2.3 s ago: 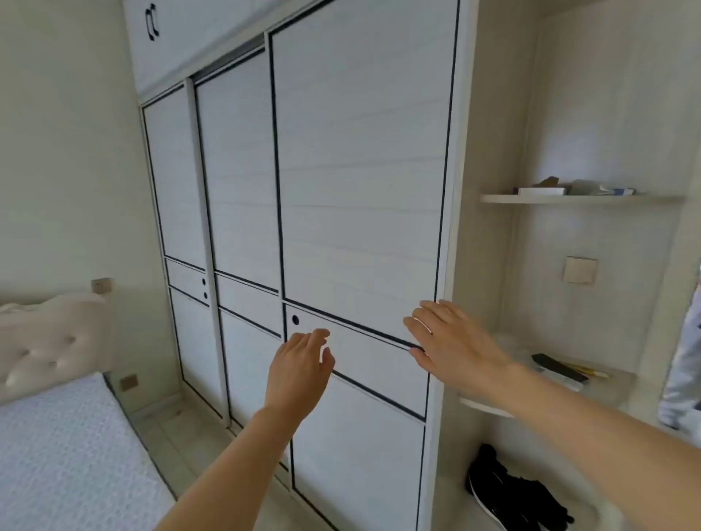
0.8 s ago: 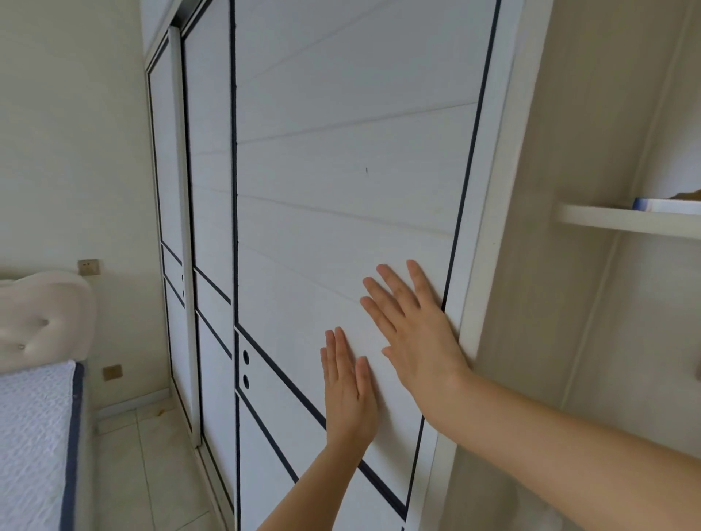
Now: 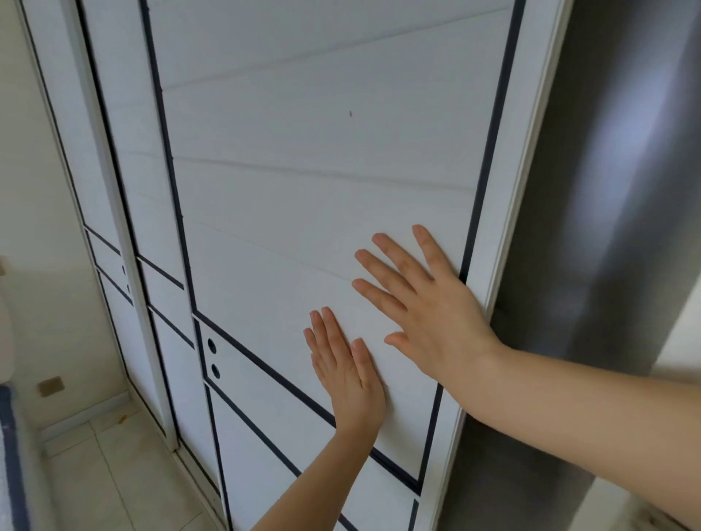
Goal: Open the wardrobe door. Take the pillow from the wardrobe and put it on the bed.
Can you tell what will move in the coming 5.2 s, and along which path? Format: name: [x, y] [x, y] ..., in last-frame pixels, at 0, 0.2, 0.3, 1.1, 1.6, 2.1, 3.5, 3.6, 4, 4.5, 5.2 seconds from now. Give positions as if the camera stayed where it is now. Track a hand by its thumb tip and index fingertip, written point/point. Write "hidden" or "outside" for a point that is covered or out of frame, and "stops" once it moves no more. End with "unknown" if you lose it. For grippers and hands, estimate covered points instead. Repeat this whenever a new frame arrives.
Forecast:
white sliding wardrobe door with black trim: [334, 263] [307, 259] [293, 257] [214, 232] [190, 222] [174, 225] [216, 307] stops
left hand: [351, 341]/[321, 312] [324, 327]/[299, 300] [311, 320]/[287, 295] [229, 267]/[212, 253] [199, 253]/[189, 241] [182, 248]/[173, 236] [253, 298]/[260, 284] [277, 306]/[284, 292] [320, 309]/[317, 301] [333, 307]/[300, 310] [332, 308]/[298, 303]
right hand: [374, 334]/[347, 271] [343, 321]/[315, 260] [328, 312]/[300, 255] [231, 260]/[208, 224] [202, 255]/[177, 218] [183, 246]/[163, 214] [295, 294]/[296, 275] [312, 301]/[314, 283] [374, 302]/[378, 291] [389, 276]/[401, 268] [390, 270]/[416, 275]

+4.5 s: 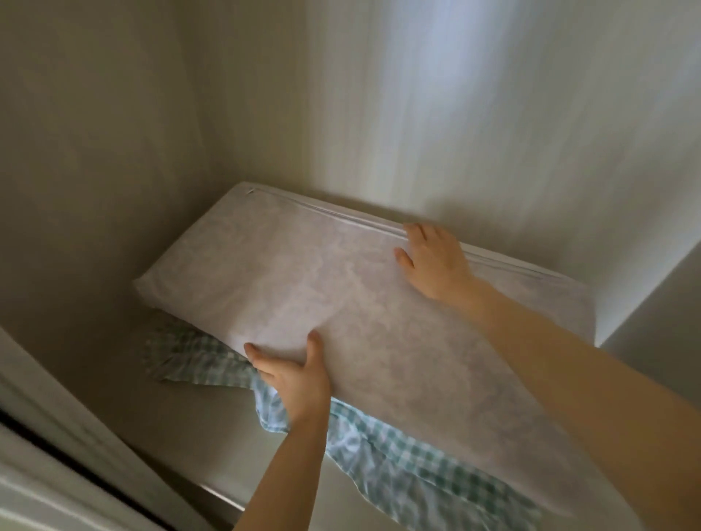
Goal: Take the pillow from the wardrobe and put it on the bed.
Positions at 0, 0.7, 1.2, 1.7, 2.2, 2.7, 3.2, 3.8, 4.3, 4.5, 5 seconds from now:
grey pillow with blue quilted panel: [372, 323] [352, 322] [372, 311] hidden hidden hidden hidden hidden hidden hidden outside
left hand: [313, 329]/[247, 342] [316, 341]/[242, 339] [318, 296]/[206, 265] [422, 497]/outside unknown
right hand: [399, 249]/[410, 228] [395, 236]/[429, 235] [466, 206]/[499, 221] [684, 244]/[676, 266] outside unknown

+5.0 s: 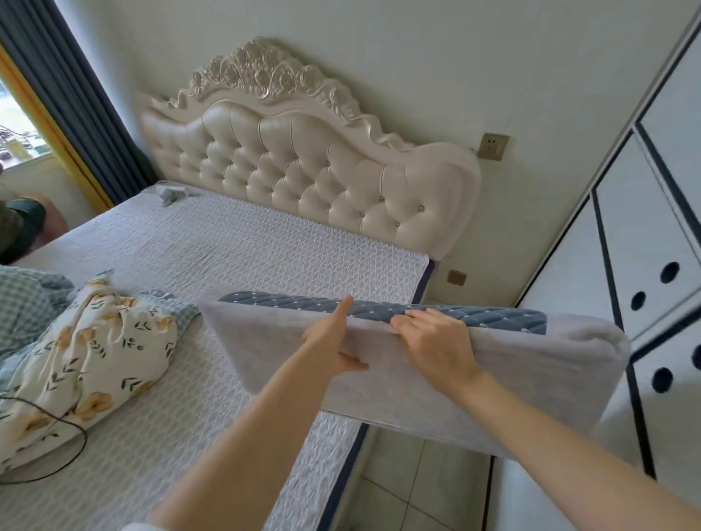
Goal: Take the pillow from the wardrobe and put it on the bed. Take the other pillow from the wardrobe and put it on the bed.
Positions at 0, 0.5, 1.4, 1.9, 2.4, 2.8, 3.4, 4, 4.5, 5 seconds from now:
grey pillow with blue quilted panel: [400, 367] [395, 294] [337, 256] [326, 288] [332, 293] [320, 266] stops
left hand: [361, 304]/[337, 319] [360, 248]/[357, 250] [323, 240]/[322, 235] [338, 278]/[323, 289] [331, 275]/[317, 294] [327, 253]/[306, 262] [337, 259]/[325, 277] [336, 252]/[336, 251] [375, 290]/[375, 285] [455, 373]/[449, 364]
right hand: [406, 331]/[398, 325] [402, 259]/[395, 248] [369, 211]/[368, 208] [375, 256]/[368, 253] [356, 243]/[364, 246] [356, 229]/[363, 221] [366, 237]/[355, 228] [353, 233]/[345, 232] [365, 251]/[354, 253] [391, 319]/[380, 330]

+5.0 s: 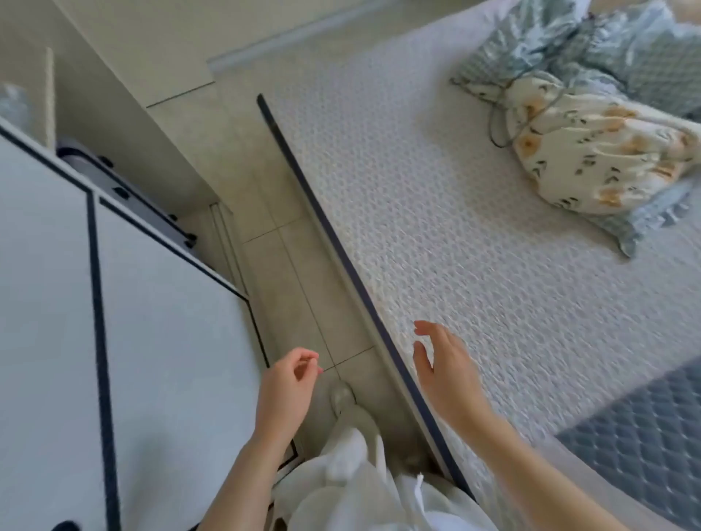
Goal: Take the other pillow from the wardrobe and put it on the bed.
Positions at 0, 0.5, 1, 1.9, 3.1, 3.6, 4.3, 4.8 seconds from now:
floral pillow with green checked back and ruffle: [13, 106] [13, 106] [13, 106] [13, 106] outside outside outside outside
left hand: [312, 362]/[321, 362] [221, 279]/[230, 275] [163, 197]/[154, 183] [77, 121]/[56, 117] outside outside outside outside
right hand: [417, 342]/[415, 323] [280, 246]/[278, 237] [207, 164]/[204, 143] [75, 80]/[61, 71] outside outside outside outside

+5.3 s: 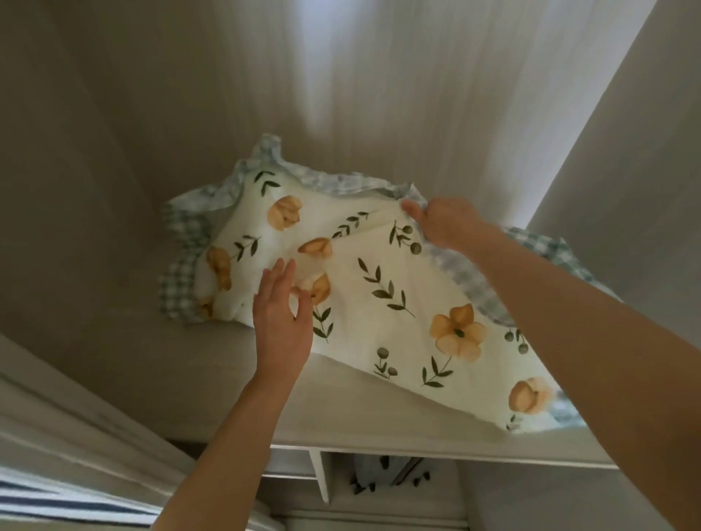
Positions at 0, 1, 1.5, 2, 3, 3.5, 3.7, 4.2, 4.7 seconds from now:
floral pillow with green checked back and ruffle: [367, 296] [368, 379] [386, 410] [243, 505] outside outside outside outside outside
left hand: [303, 291]/[291, 260] [337, 352]/[271, 348] [411, 422]/[330, 397] unknown
right hand: [404, 199]/[428, 226] [413, 325]/[428, 312] [474, 352]/[468, 347] [448, 491]/[436, 437] unknown

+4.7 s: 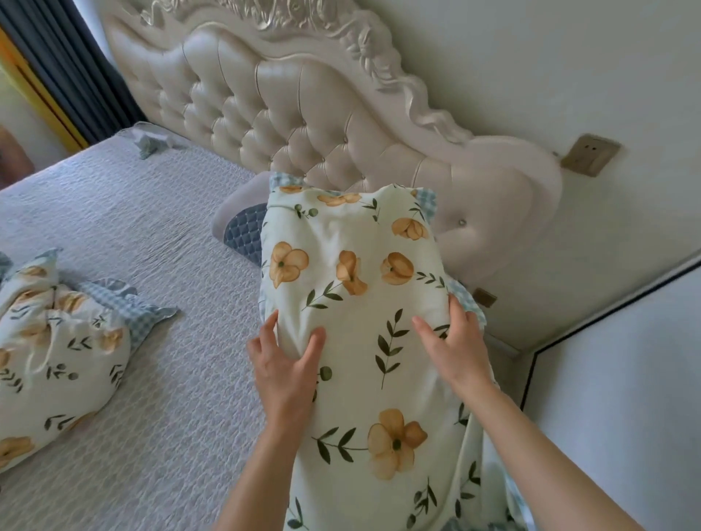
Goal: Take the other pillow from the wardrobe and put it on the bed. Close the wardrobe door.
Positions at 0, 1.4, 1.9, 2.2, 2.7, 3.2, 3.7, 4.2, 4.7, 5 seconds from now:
floral pillow with green checked back and ruffle: [367, 350] [318, 273] [319, 274] [319, 275] [320, 262] [318, 251] [318, 251] hidden hidden hidden
left hand: [320, 328]/[273, 308] [322, 233]/[288, 239] [329, 230]/[312, 250] [328, 239]/[311, 255] [336, 250]/[319, 254] [340, 306]/[334, 300] [402, 513]/[392, 499] outside unknown
right hand: [413, 315]/[446, 290] [363, 208]/[354, 195] [363, 208]/[359, 195] [366, 219]/[361, 197] [365, 217]/[358, 203] [339, 269]/[322, 264] [354, 430]/[335, 439] outside unknown

